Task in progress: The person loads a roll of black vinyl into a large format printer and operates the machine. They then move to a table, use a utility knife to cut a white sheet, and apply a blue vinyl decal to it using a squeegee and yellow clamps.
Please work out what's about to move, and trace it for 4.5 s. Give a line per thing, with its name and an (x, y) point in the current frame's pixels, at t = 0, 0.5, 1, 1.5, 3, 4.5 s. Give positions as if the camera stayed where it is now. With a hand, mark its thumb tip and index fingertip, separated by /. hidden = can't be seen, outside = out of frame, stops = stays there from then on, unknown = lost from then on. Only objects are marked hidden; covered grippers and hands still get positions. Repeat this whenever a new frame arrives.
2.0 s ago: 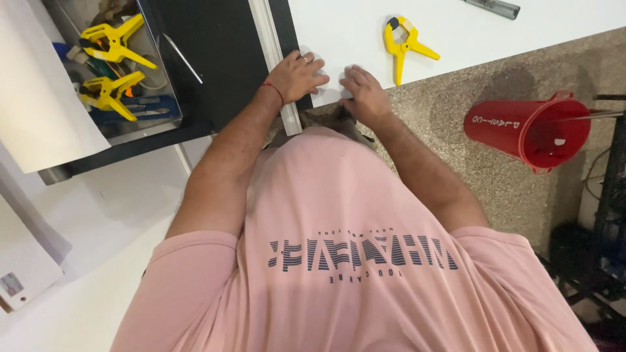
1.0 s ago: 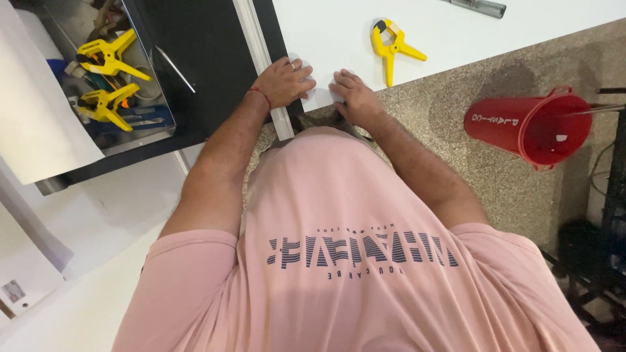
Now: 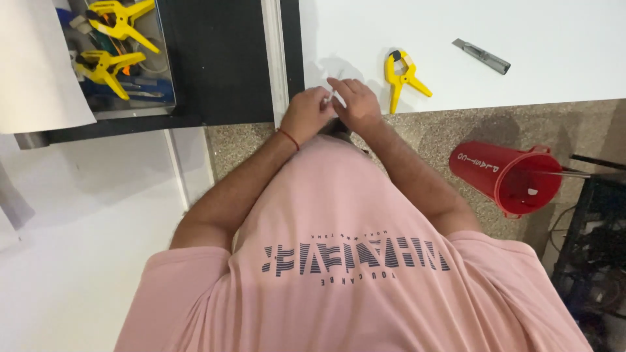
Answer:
thin silver craft knife: (329, 97) (349, 85) (348, 83) (346, 85) (332, 97) (321, 62)
torn white backing paper strip: hidden hidden hidden (318, 98) (308, 76) (296, 72)
left hand: (327, 102)/(323, 95) (318, 103)/(316, 82) (319, 104)/(317, 82) (321, 105)/(324, 85) (309, 105)/(312, 110) (293, 90)/(285, 98)
right hand: (331, 97)/(329, 81) (336, 87)/(337, 84) (335, 86)/(336, 84) (334, 87)/(335, 85) (319, 112)/(323, 95) (322, 72)/(310, 47)

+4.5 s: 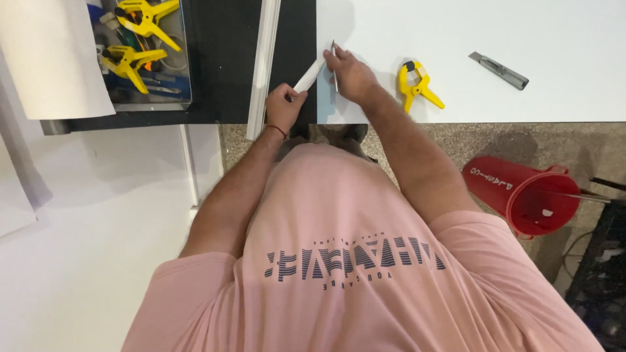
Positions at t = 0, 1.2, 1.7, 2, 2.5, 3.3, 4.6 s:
gray utility knife: (500, 70) (500, 70) (500, 70) (493, 67) (495, 39) (332, 33) outside
thin silver craft knife: (335, 66) (343, 44) (361, 63) (342, 58) stops
torn white backing paper strip: (308, 75) (295, 62) (292, 53) (292, 39) (306, 34) (315, 28) (289, 51)
left hand: (304, 92)/(295, 100) (290, 90)/(288, 92) (279, 78)/(262, 60) (268, 46)/(260, 31) (292, 24)/(296, 6) (309, 29)/(313, 31) (287, 53)/(293, 61)
right hand: (334, 76)/(324, 51) (339, 65)/(333, 41) (367, 73)/(365, 58) (493, 67)/(509, 52) (492, 63)/(494, 55) (338, 56)/(335, 36) (434, 23)/outside

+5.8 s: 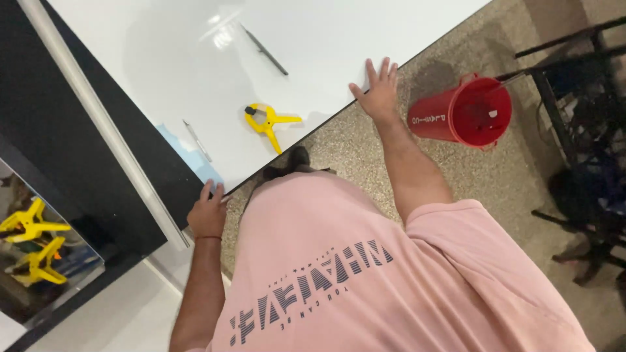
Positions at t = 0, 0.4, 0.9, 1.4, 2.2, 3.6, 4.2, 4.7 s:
large white sheet: (254, 64) (249, 61) (299, 72) (313, 67) (316, 73) (269, 29) (292, 18) (295, 27)
torn white backing paper strip: hidden hidden hidden hidden hidden (216, 203) (365, 93) (362, 100)
left hand: (226, 197)/(222, 186) (223, 198)/(222, 183) (226, 198)/(223, 192) (223, 197)/(219, 195) (219, 202)/(219, 195) (218, 204)/(216, 195) (366, 89)/(365, 77) (367, 102)/(360, 87)
right hand: (350, 85)/(370, 59) (350, 83)/(370, 58) (376, 72)/(396, 68) (383, 72)/(388, 76) (381, 73)/(386, 77) (472, 29)/(477, 30) outside outside

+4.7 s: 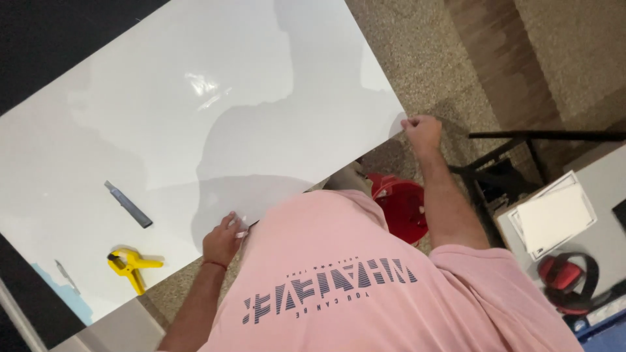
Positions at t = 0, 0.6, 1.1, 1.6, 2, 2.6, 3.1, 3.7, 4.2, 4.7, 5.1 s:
gray utility knife: (129, 205) (129, 205) (130, 200) (203, 148) (421, 39) (421, 23) outside outside outside (378, 12) (377, 13)
large white sheet: (201, 142) (221, 137) (391, 6) stops
torn white backing paper strip: (240, 233) hidden hidden hidden (404, 90) hidden hidden hidden hidden hidden hidden
left hand: (245, 234)/(240, 219) (281, 186)/(283, 206) (150, 204)/(134, 216) (223, 160)/(219, 161) (423, 80)/(415, 78) (388, 97)/(375, 96) (409, 56)/(382, 84) (377, 58)/(365, 61) (379, 54)/(375, 61) (377, 54)/(374, 57) (378, 48)/(371, 56)
right hand: (403, 123)/(407, 121) (406, 112)/(417, 111) (408, 122)/(423, 120) (411, 116)/(411, 110) (408, 45)/(393, 51) (410, 40)/(409, 41) outside outside (382, 2)/(370, 6) (377, 20)/(366, 24) (376, 21)/(367, 23)

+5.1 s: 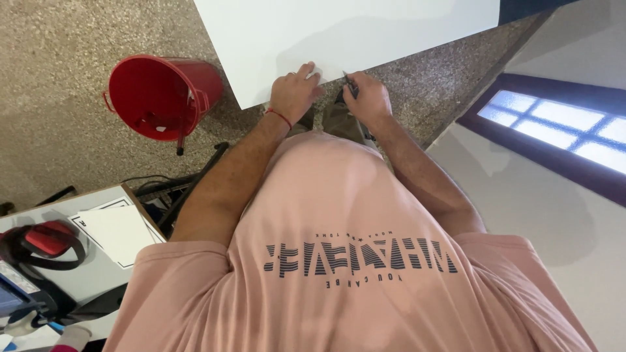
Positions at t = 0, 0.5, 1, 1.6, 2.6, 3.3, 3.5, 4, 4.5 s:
gray utility knife: (351, 85) (350, 84) (349, 84) (351, 94) (419, 101) outside outside outside outside
left hand: (322, 86)/(317, 77) (318, 86)/(317, 77) (319, 86)/(317, 78) (320, 84)/(317, 79) (335, 84)/(312, 81) outside outside outside outside
right hand: (346, 86)/(348, 77) (344, 84)/(347, 77) (345, 83)/(347, 79) (352, 96)/(353, 101) (414, 98)/(416, 84) outside outside outside outside

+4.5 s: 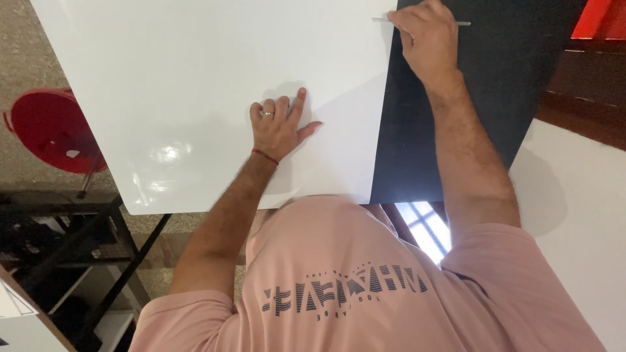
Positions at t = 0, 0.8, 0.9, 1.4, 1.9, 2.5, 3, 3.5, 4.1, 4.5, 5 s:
yellow spring clamp: hidden hidden hidden hidden hidden outside outside outside (383, 234) (375, 217) (368, 187)
gray utility knife: (423, 22) (431, 21) (434, 23) (467, 37) (454, 40) (454, 40) (454, 40) (454, 40) hidden hidden hidden
left hand: (322, 124)/(301, 91) (323, 123)/(301, 92) (324, 123)/(300, 92) (323, 124)/(301, 91) (308, 120)/(303, 104) outside outside outside (349, 246)/(349, 235) (330, 181)/(331, 178) (330, 183)/(331, 182)
right hand: (401, 16)/(389, 16) (412, 16)/(395, 18) (419, 17)/(400, 19) (447, 28)/(437, 20) (389, 86)/(392, 70) (340, 142)/(351, 119) (340, 145)/(352, 118) (344, 139)/(357, 117) (369, 215)/(373, 198) (353, 214)/(362, 206) (352, 192)/(356, 191)

